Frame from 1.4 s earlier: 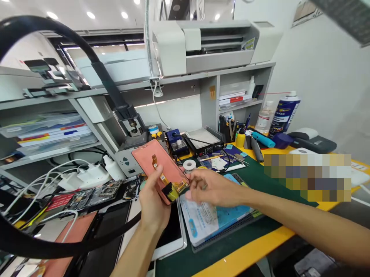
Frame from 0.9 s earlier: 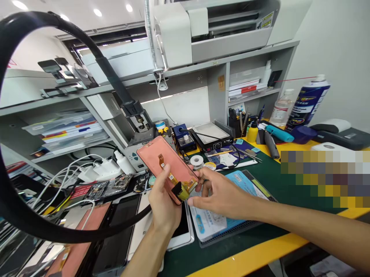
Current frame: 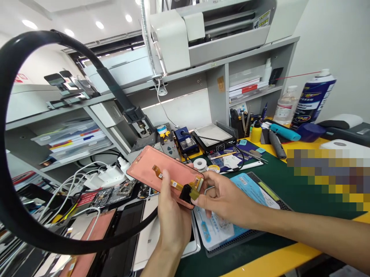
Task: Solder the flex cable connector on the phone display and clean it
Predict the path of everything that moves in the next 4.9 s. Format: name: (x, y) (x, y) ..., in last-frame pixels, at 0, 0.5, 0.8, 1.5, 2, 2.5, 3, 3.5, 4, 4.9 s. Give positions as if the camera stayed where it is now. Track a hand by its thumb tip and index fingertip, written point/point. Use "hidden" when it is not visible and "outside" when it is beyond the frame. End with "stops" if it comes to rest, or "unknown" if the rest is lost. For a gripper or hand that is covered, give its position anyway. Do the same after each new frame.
copper-backed phone display with flex cable: (165, 177) (163, 178) (165, 177) (169, 177) (170, 177) (171, 179) (171, 178) (172, 177) (175, 180) (176, 178)
left hand: (168, 170)/(183, 162) (181, 176)/(187, 169) (195, 180)/(195, 183) (203, 181)/(210, 184) (203, 183)/(209, 188) (207, 185)/(217, 192) (206, 185)/(207, 212) (201, 185)/(207, 194) (208, 184)/(216, 209) (206, 186)/(215, 200)
right hand: (192, 199)/(194, 185) (199, 187)/(205, 186) (200, 189)/(205, 181) (203, 181)/(209, 186) (204, 177)/(211, 189) (209, 177)/(217, 192) (209, 175)/(223, 191) (212, 177)/(222, 197) (205, 181)/(203, 182) (208, 179)/(205, 183)

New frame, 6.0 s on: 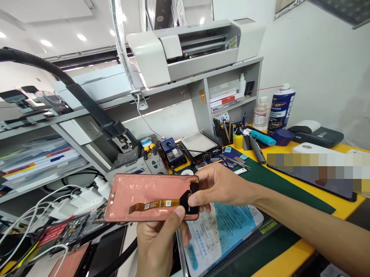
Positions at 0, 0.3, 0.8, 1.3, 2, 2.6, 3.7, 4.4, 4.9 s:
copper-backed phone display with flex cable: (153, 198) (153, 199) (153, 202) (154, 202) (156, 200) (158, 200) (154, 191) (161, 183) (166, 185)
left hand: (183, 207)/(191, 215) (182, 207)/(189, 233) (185, 210)/(188, 248) (187, 212)/(192, 241) (187, 212)/(189, 248) (188, 214)/(197, 226) (173, 204)/(174, 218) (175, 195)/(176, 213) (178, 198)/(178, 215)
right hand: (189, 205)/(186, 202) (190, 204)/(186, 202) (191, 200)/(194, 205) (193, 196)/(195, 210) (192, 200)/(198, 204) (194, 191)/(211, 206) (183, 194)/(191, 199) (180, 204)/(191, 201) (186, 203)/(191, 214)

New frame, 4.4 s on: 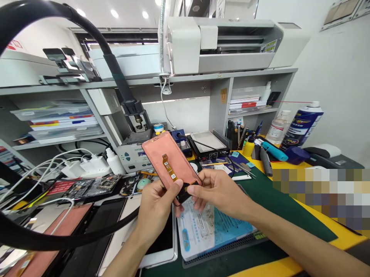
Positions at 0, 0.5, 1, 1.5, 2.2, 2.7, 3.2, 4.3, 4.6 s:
copper-backed phone display with flex cable: (171, 165) (176, 168) (178, 172) (182, 174) (182, 175) (180, 173) (177, 170) (177, 173) (178, 170)
left hand: (182, 180)/(180, 197) (185, 183)/(181, 199) (186, 187)/(185, 199) (186, 188)/(182, 201) (188, 189)/(185, 202) (188, 188)/(188, 199) (187, 182)/(184, 196) (182, 180)/(181, 193) (182, 177)/(183, 194)
right hand: (187, 189)/(196, 190) (194, 189)/(195, 201) (194, 190)/(197, 194) (196, 186)/(204, 201) (194, 190)/(203, 201) (194, 190)/(199, 201) (193, 175)/(198, 193) (197, 179)/(193, 205) (189, 190)/(196, 206)

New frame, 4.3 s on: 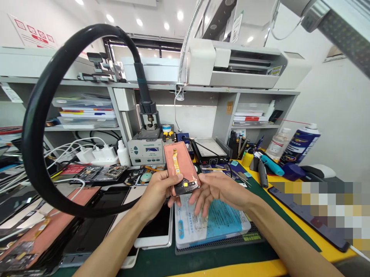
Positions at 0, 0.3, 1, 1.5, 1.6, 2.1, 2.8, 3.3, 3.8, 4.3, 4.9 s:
copper-backed phone display with flex cable: (182, 168) (183, 166) (186, 159) (185, 159) (185, 160) (186, 158) (186, 160) (184, 167) (192, 171) stops
left hand: (185, 175)/(182, 186) (185, 172)/(184, 187) (191, 179)/(187, 187) (191, 178)/(185, 185) (191, 178)/(186, 185) (190, 180)/(189, 187) (196, 185)/(185, 200) (191, 195)/(180, 210) (195, 199)/(187, 213) (195, 195)/(195, 196) (192, 192)/(194, 195)
right hand: (198, 175)/(193, 197) (190, 184)/(194, 199) (194, 183)/(196, 195) (193, 182)/(198, 194) (193, 181)/(197, 193) (197, 187)/(196, 194) (195, 188)/(196, 189) (194, 193)/(193, 198) (195, 190)/(192, 191) (196, 185)/(192, 188) (197, 187)/(193, 192)

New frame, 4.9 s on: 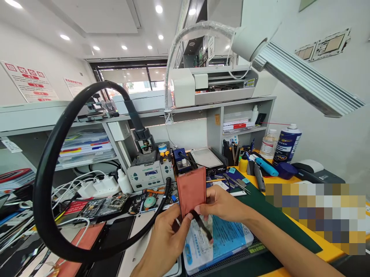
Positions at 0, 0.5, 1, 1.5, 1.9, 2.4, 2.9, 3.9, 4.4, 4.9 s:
copper-backed phone display with flex cable: (192, 193) (188, 194) (188, 196) (188, 198) (188, 198) (188, 198) (186, 194) (185, 196) stops
left hand: (192, 215)/(195, 216) (193, 216)/(199, 214) (193, 216)/(196, 230) (194, 219)/(196, 230) (194, 219)/(200, 222) (194, 218)/(197, 226) (191, 214)/(196, 216) (190, 215)/(190, 213) (183, 206)/(184, 223) (192, 211)/(191, 215)
right hand: (195, 211)/(193, 214) (196, 211)/(193, 215) (195, 215)/(191, 216) (195, 216)/(191, 217) (195, 215)/(190, 217) (194, 215)/(190, 217) (194, 217)/(190, 215) (187, 219)/(184, 216) (188, 218)/(185, 214) (193, 221)/(186, 217)

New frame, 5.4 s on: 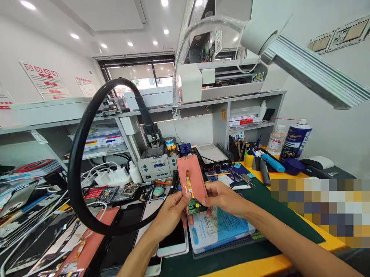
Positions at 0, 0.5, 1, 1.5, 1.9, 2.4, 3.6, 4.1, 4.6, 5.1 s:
copper-backed phone display with flex cable: (193, 185) (196, 179) (197, 176) (196, 178) (196, 178) (196, 181) (194, 181) stops
left hand: (193, 193)/(197, 205) (200, 200)/(198, 203) (193, 195)/(200, 206) (200, 200)/(201, 208) (200, 200)/(200, 210) (202, 200)/(200, 211) (200, 203)/(196, 210) (198, 204)/(197, 210) (197, 199)/(193, 210) (200, 202)/(198, 209)
right hand: (200, 204)/(196, 201) (200, 197)/(197, 198) (202, 195)/(199, 193) (199, 202)/(200, 198) (202, 204)/(201, 202) (200, 202)/(200, 202) (206, 212)/(200, 204) (205, 214)/(197, 204) (205, 210)/(197, 200) (207, 214)/(199, 202)

